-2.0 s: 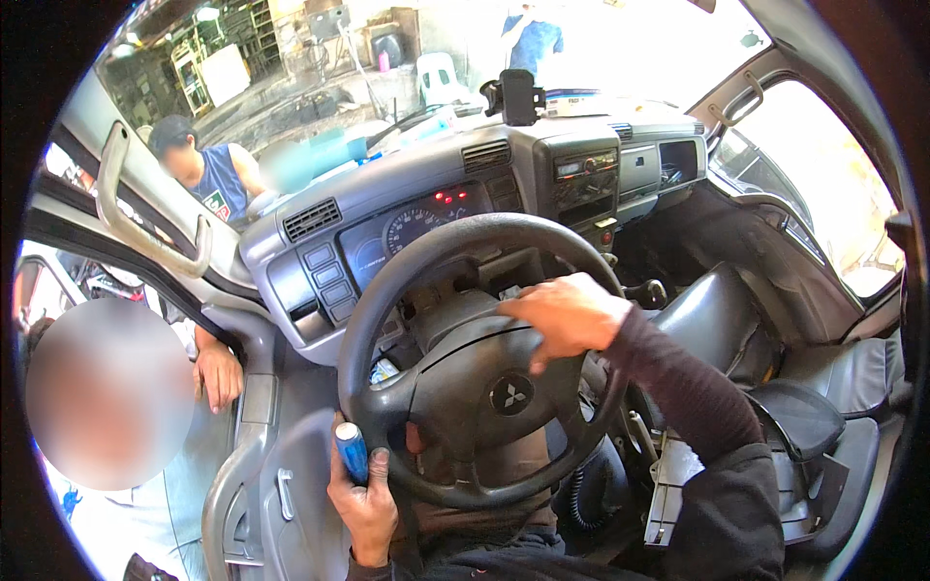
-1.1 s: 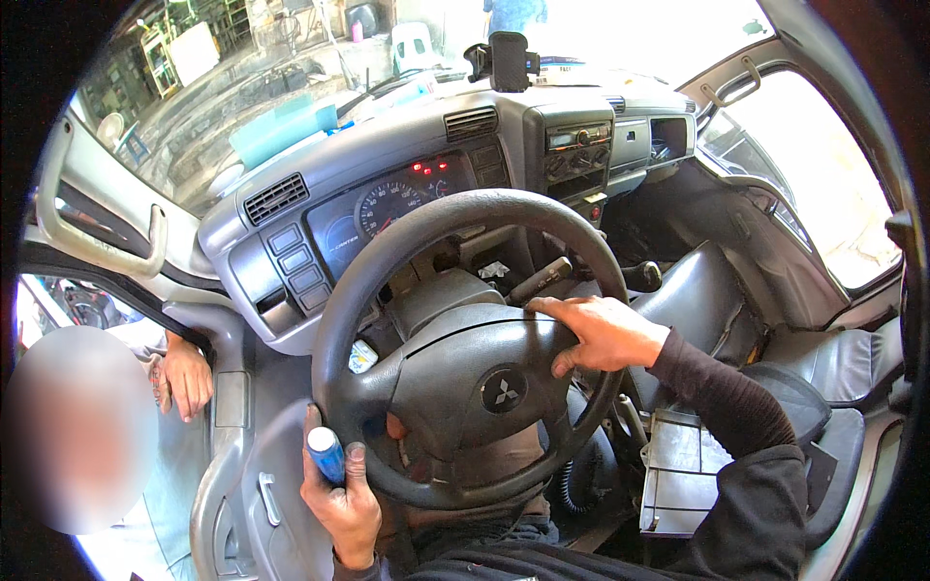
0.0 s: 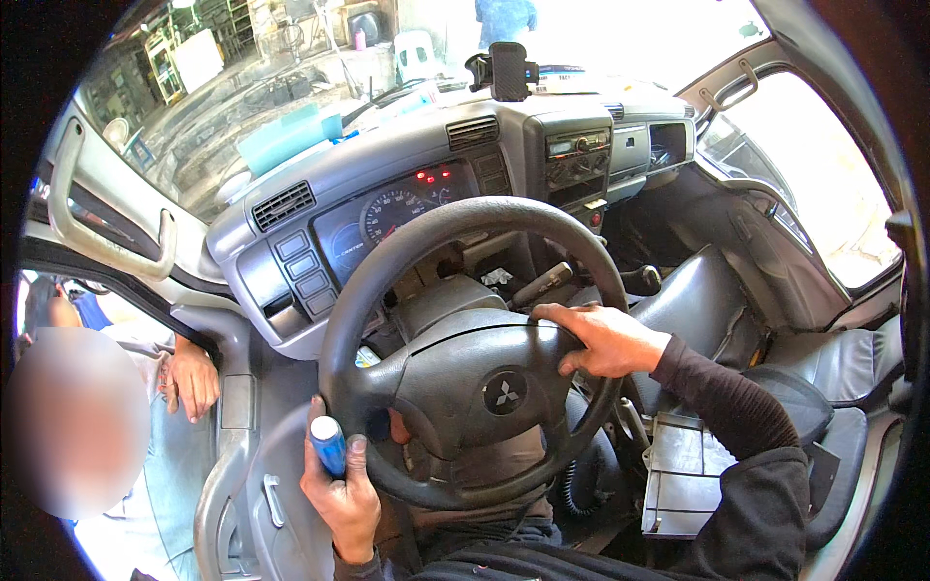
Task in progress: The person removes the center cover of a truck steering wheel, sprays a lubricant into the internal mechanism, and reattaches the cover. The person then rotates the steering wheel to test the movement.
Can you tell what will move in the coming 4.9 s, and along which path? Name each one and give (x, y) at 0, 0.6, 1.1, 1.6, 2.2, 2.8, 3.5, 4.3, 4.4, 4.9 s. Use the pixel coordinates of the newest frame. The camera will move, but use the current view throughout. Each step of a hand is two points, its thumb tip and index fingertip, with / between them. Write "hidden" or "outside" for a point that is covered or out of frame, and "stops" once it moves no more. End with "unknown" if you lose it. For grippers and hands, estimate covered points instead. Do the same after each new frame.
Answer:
right hand: (566, 371)/(538, 309) (565, 373)/(537, 311) (569, 375)/(540, 316) (562, 375)/(538, 316) (491, 386)/(469, 299) (430, 397)/(409, 343) (430, 408)/(400, 348) (554, 354)/(540, 313) (557, 355)/(544, 316) (557, 366)/(537, 308)

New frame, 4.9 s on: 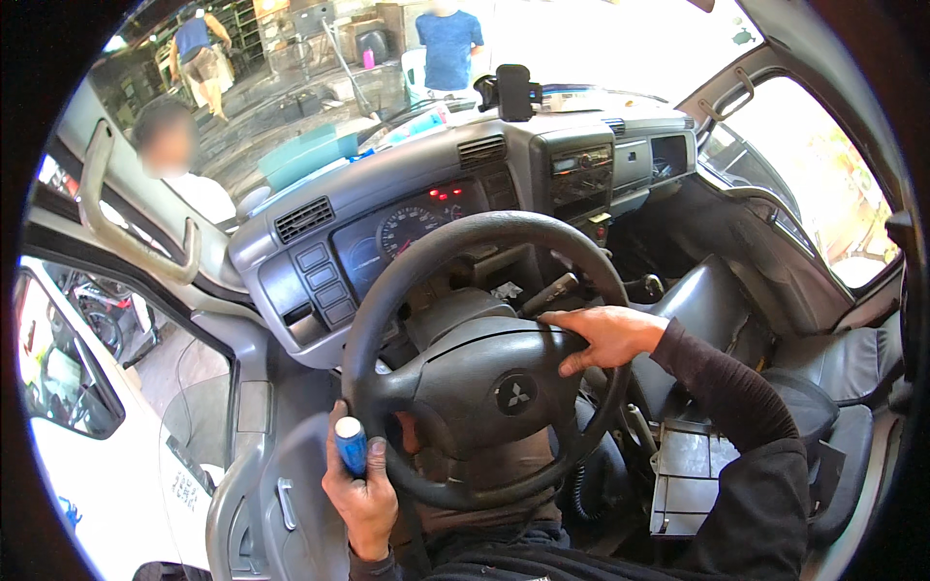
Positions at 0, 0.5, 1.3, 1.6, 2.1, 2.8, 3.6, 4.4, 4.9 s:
blue-handled screwdriver: (352, 447) (462, 386) (447, 379) (439, 374) (435, 384) (428, 392) (327, 353) (329, 326) (332, 330)
left hand: (376, 438)/(341, 406) (422, 417)/(426, 352) (439, 404)/(428, 358) (435, 403)/(433, 355) (434, 411)/(425, 364) (428, 411)/(424, 368) (357, 355)/(333, 334) (352, 320)/(334, 308) (352, 331)/(336, 316)
right hand: (565, 371)/(545, 317) (578, 371)/(546, 320) (571, 377)/(540, 325) (569, 369)/(541, 319) (516, 296)/(526, 299) (515, 325)/(529, 319) (547, 374)/(536, 322) (554, 375)/(537, 312) (556, 376)/(536, 311)

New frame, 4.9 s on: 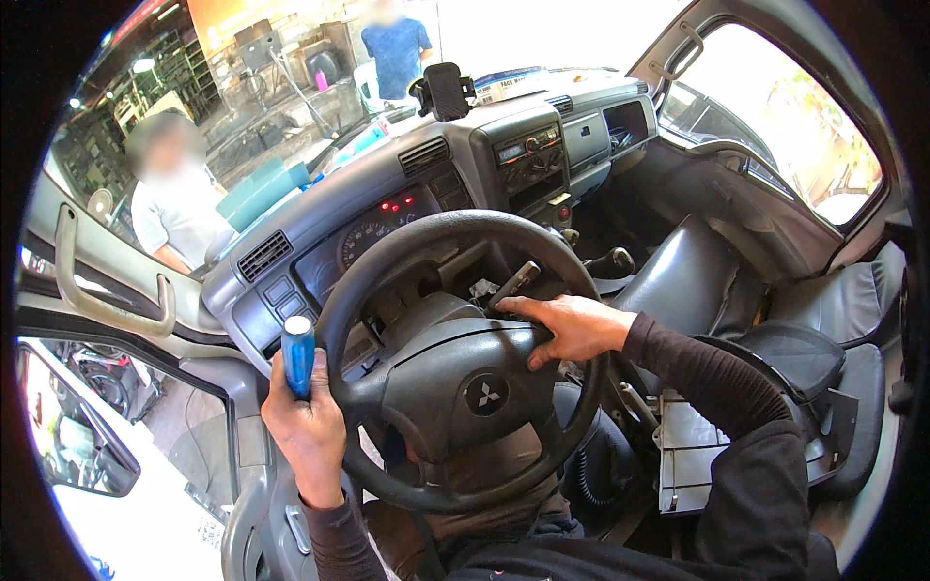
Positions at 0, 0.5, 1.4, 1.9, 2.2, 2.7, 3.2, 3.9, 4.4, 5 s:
blue-handled screwdriver: (299, 359) (300, 372) (306, 384) (303, 385) (300, 387) (294, 397) stops
left hand: (316, 356)/(302, 344) (316, 364)/(296, 351) (321, 375)/(307, 366) (318, 376)/(306, 375) (318, 379)/(299, 365) (313, 380)/(298, 366) (314, 382)/(303, 368) stops
right hand: (532, 368)/(502, 305) (532, 365)/(503, 303) (412, 423)/(392, 376) (411, 423)/(391, 376) (451, 392)/(428, 334) (532, 361)/(510, 312) (536, 362)/(509, 314) (424, 422)/(396, 359) (410, 427)/(394, 380) (413, 428)/(386, 379)

